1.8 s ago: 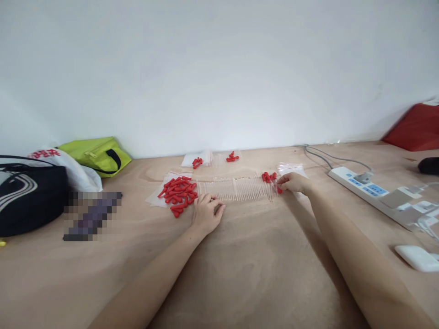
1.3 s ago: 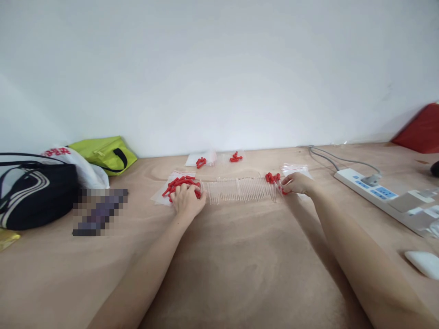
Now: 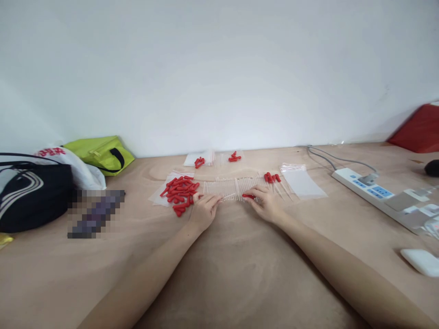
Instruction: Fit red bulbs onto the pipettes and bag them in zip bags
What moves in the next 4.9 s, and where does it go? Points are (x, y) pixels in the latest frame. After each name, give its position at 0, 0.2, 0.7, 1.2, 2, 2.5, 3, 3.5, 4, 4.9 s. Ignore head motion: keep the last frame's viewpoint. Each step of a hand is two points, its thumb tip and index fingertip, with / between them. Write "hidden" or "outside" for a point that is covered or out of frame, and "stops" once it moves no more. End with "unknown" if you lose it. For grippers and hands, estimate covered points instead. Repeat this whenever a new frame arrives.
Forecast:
red rubber bulb: (248, 196) (245, 198) (243, 202) (245, 205) (243, 209) (243, 209) (245, 209) (247, 198) (283, 168) (277, 175)
clear glass pipette: (229, 196) (229, 199) (230, 202) (231, 204) (232, 208) (231, 208) (232, 209) (234, 203) (287, 186) hidden
left hand: (220, 200)/(223, 199) (220, 200)/(224, 200) (219, 204)/(229, 200) (220, 206)/(232, 203) (222, 209)/(235, 207) (224, 208)/(236, 208) (228, 208)/(228, 211) (230, 206)/(232, 208) (224, 204)/(225, 204) (195, 189)/(193, 191)
right hand: (246, 198)/(243, 198) (243, 200)/(240, 199) (240, 205)/(238, 204) (242, 207)/(238, 206) (239, 212)/(237, 211) (237, 212)/(236, 211) (239, 213)/(238, 212) (239, 205)/(238, 200) (283, 174)/(283, 165) (267, 185)/(266, 188)

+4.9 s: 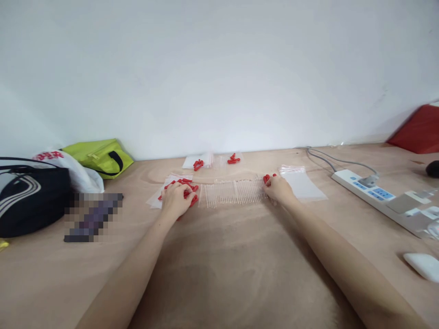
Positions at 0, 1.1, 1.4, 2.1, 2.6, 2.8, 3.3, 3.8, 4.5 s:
red rubber bulb: (187, 193) (224, 201) (229, 213) (228, 208) (230, 214) (231, 216) (231, 218) (231, 215) (267, 179)
clear glass pipette: (265, 189) (248, 194) (244, 199) (241, 208) (240, 213) (241, 214) (241, 217) (240, 215) (274, 191)
left hand: (194, 192)/(192, 194) (219, 202)/(220, 202) (229, 217)/(234, 209) (229, 208)/(231, 208) (233, 213)/(236, 216) (234, 215)/(236, 218) (235, 218)/(235, 221) (233, 216)/(235, 218) (198, 202)/(191, 202)
right hand: (266, 187)/(266, 191) (258, 201)/(249, 196) (252, 204)/(246, 201) (247, 212)/(242, 209) (247, 213)/(241, 214) (247, 212)/(243, 214) (244, 216)/(244, 221) (241, 217)/(239, 219) (278, 186)/(278, 183)

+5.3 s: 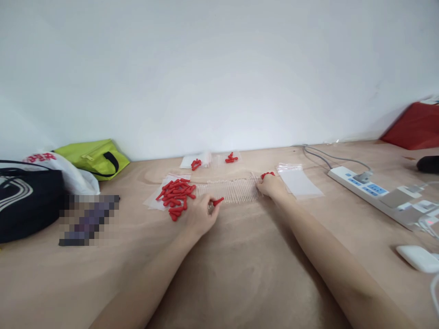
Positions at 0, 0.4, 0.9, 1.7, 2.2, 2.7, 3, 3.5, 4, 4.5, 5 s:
red rubber bulb: (218, 201) (226, 209) (229, 210) (230, 218) (230, 219) (231, 211) (266, 172) (261, 178) stops
clear glass pipette: (259, 187) (256, 190) (241, 209) (241, 216) (240, 218) (242, 211) (274, 185) (265, 188) hidden hidden hidden
red rubber bulb: hidden hidden hidden hidden hidden hidden hidden hidden (190, 190) (191, 194) (209, 192)
left hand: (218, 204)/(217, 202) (230, 211)/(230, 210) (231, 213)/(233, 210) (232, 216)/(233, 219) (234, 219)/(234, 221) (228, 213)/(230, 207) (225, 214)/(227, 207) (223, 213)/(225, 212) (195, 192)/(193, 193) (193, 198)/(194, 196) (211, 191)/(210, 185)
right hand: (260, 185)/(261, 186) (256, 189)/(255, 190) (247, 212)/(245, 214) (247, 215)/(244, 217) (244, 218)/(242, 222) (244, 211)/(244, 213) (274, 181)/(271, 182) (265, 186)/(261, 184) (261, 181)/(261, 184) (260, 183)/(258, 182) (261, 190)/(257, 189)

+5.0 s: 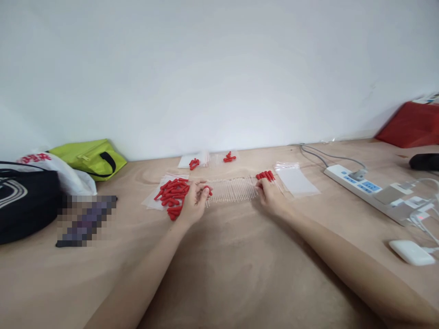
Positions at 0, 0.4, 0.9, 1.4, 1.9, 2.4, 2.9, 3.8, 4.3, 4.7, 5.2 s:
red rubber bulb: (208, 191) (222, 204) (221, 205) (222, 206) (222, 209) (225, 213) (225, 215) (254, 177) stops
clear glass pipette: (257, 186) (239, 200) (237, 210) (236, 205) (235, 208) (236, 211) (237, 213) (259, 186) hidden hidden hidden
left hand: (209, 190)/(208, 184) (226, 206)/(223, 204) (223, 206)/(226, 205) (224, 207)/(226, 207) (226, 209)/(227, 210) (228, 213)/(229, 216) (229, 216)/(230, 217) (216, 205)/(216, 201) (201, 196)/(200, 192) (185, 205)/(180, 204) (186, 201)/(180, 204)
right hand: (259, 189)/(255, 187) (254, 201)/(244, 199) (246, 211)/(245, 211) (247, 205)/(244, 207) (243, 208)/(239, 209) (244, 210)/(242, 214) (242, 212)/(241, 217) (259, 183)/(260, 183) (256, 182)/(255, 185) (255, 184)/(255, 185) (256, 177)/(260, 181)

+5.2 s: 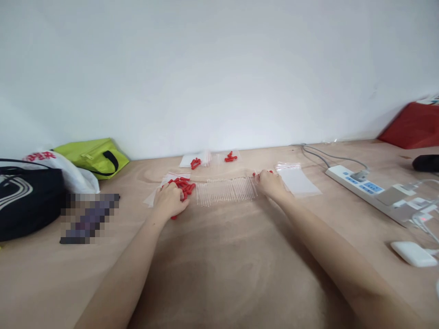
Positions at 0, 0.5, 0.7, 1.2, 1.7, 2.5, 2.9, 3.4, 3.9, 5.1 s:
red rubber bulb: (183, 196) (221, 204) (223, 206) (226, 209) (231, 216) (227, 216) (227, 215) (225, 215) (236, 188) (255, 176)
clear glass pipette: (257, 185) (243, 197) (240, 202) (237, 208) (239, 214) (238, 215) (237, 214) (235, 215) (247, 194) hidden
left hand: (187, 200)/(181, 203) (222, 206)/(225, 200) (226, 209)/(227, 205) (229, 210)/(231, 208) (231, 217)/(234, 218) (233, 217)/(230, 218) (230, 215)/(230, 218) (230, 216)/(229, 217) (219, 205)/(220, 195) (186, 201)/(182, 201)
right hand: (257, 177)/(261, 181) (251, 200)/(243, 199) (247, 206)/(242, 206) (244, 210)/(238, 211) (247, 213)/(240, 214) (244, 214)/(242, 218) (245, 212)/(243, 216) (239, 214)/(238, 218) (250, 197)/(249, 199) (257, 185)/(254, 186)

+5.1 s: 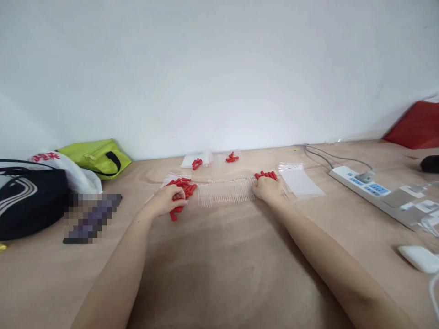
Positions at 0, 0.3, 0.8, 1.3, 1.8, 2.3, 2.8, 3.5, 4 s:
red rubber bulb: (177, 196) (177, 206) (201, 197) (223, 208) (223, 206) (226, 210) (226, 213) (228, 213) (256, 174)
clear glass pipette: (253, 187) (253, 188) (246, 191) (239, 203) (237, 205) (236, 209) (235, 211) (236, 213) (263, 185)
left hand: (187, 201)/(183, 201) (179, 214)/(181, 208) (205, 196)/(201, 194) (229, 210)/(223, 210) (227, 207)/(230, 205) (229, 209)/(232, 212) (231, 213)/(230, 214) (230, 213)/(231, 214) (191, 209)/(184, 205)
right hand: (259, 186)/(256, 186) (257, 183)/(255, 183) (256, 196)/(251, 195) (247, 206)/(242, 206) (246, 207)/(240, 205) (245, 209)/(238, 209) (247, 211)/(239, 213) (240, 213)/(236, 216) (264, 184)/(260, 182)

